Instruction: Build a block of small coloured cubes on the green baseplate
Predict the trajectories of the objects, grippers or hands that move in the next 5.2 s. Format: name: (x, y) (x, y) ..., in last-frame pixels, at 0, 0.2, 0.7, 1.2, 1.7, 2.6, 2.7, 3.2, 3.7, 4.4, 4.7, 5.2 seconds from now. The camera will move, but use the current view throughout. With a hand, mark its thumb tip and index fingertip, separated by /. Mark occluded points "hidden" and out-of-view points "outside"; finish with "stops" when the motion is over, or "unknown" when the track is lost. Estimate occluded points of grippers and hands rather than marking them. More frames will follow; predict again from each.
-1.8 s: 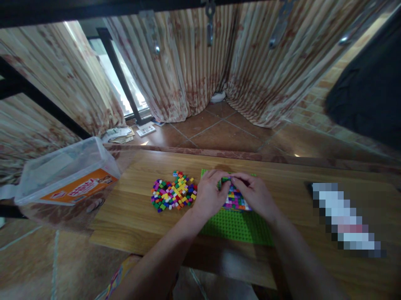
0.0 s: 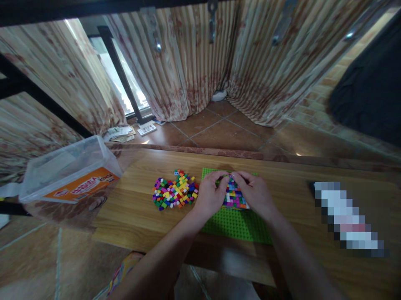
light blue small brick: (176, 172) (176, 172) (176, 172) (176, 172) (176, 172) (176, 172) (176, 172) (175, 172) (173, 172) (209, 174) (219, 181) (225, 184)
left hand: (228, 178)/(232, 176) (227, 178)/(231, 176) (227, 179)/(230, 176) (227, 179)/(230, 176) (228, 179)/(233, 177) (228, 182)/(232, 179) (228, 182)/(232, 179) (186, 165)/(190, 161) (173, 176)/(179, 172) (209, 174)/(210, 173) (223, 182)/(221, 179) (227, 182)/(227, 183)
right hand: (233, 175)/(227, 179) (232, 175)/(226, 178) (231, 176)/(226, 179) (232, 180)/(226, 179) (232, 180)/(227, 179) (233, 184)/(226, 179) (233, 184)/(226, 179) (231, 183)/(227, 180) (232, 183)/(227, 179) (231, 183)/(228, 174) (227, 187)/(224, 178) (226, 188)/(223, 184)

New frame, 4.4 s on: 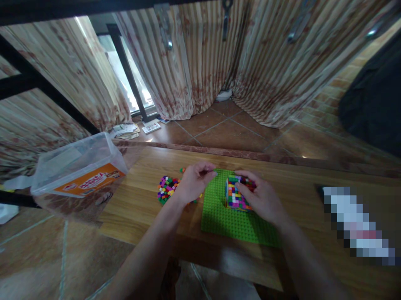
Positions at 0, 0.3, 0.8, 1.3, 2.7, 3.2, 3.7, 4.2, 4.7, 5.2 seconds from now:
light blue small brick: (215, 173) (226, 181) (232, 184) (239, 181) stops
left hand: (215, 174)/(216, 172) (229, 182)/(227, 179) (233, 183)/(233, 184) (228, 182)/(230, 183) (228, 184)/(230, 185) (229, 185)/(230, 184) (228, 185)/(230, 183) (230, 186)/(233, 176) (234, 189)/(235, 179) (233, 189)/(235, 179)
right hand: (237, 183)/(233, 175) (233, 187)/(230, 178) (232, 189)/(229, 184) (242, 182)/(240, 185) (241, 179)/(241, 183) (237, 178)/(241, 183) (242, 175)/(243, 183) (239, 181)/(238, 178) stops

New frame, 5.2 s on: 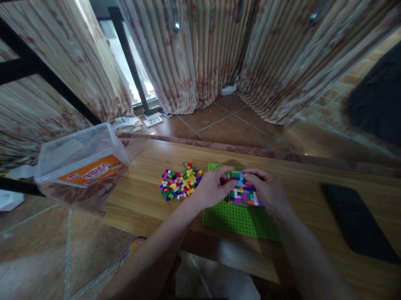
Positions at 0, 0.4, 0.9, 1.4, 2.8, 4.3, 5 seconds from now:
left hand: (237, 184)/(238, 174) (236, 184)/(238, 174) (237, 184)/(238, 174) (236, 183)/(238, 174) (237, 183)/(238, 174) (231, 176)/(236, 174) (231, 177)/(237, 176)

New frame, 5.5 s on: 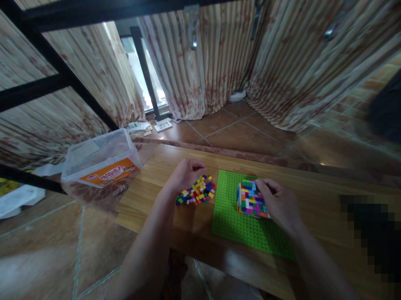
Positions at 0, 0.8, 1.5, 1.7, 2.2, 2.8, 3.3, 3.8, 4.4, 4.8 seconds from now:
yellow small brick: hidden hidden hidden hidden hidden hidden hidden (205, 168) (205, 166) (196, 169)
left hand: (208, 172)/(208, 175) (204, 172)/(205, 175) (206, 168)/(207, 175) (205, 167)/(207, 173) (211, 167)/(211, 171) (204, 174)/(202, 182) (199, 178)/(199, 185) (206, 173)/(208, 176) (206, 169)/(209, 169) (196, 173)/(199, 175)

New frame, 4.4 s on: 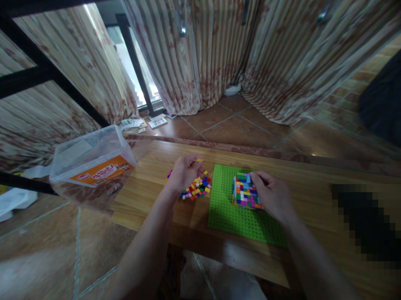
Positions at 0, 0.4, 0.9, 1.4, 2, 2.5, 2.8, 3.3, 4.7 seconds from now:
yellow small brick: (199, 161) (190, 164) hidden hidden hidden hidden hidden hidden hidden
left hand: (200, 164)/(203, 164) (191, 168)/(194, 170) (185, 174)/(192, 168) (196, 181)/(200, 180) (193, 180)/(196, 182) (198, 173)/(202, 174) (199, 178)/(200, 180) (196, 188)/(202, 188) (204, 180)/(203, 177)

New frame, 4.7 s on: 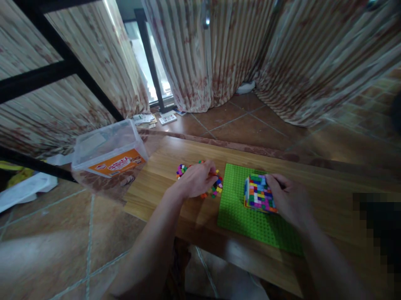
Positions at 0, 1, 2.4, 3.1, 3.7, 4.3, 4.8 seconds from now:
orange-red small brick: (216, 172) (217, 164) hidden hidden hidden hidden hidden
left hand: (215, 178)/(214, 175) (217, 168)/(219, 169) (213, 171)/(211, 180) (208, 176)/(209, 175) (200, 169)/(205, 167) (187, 168)/(191, 170) (194, 168)/(196, 171)

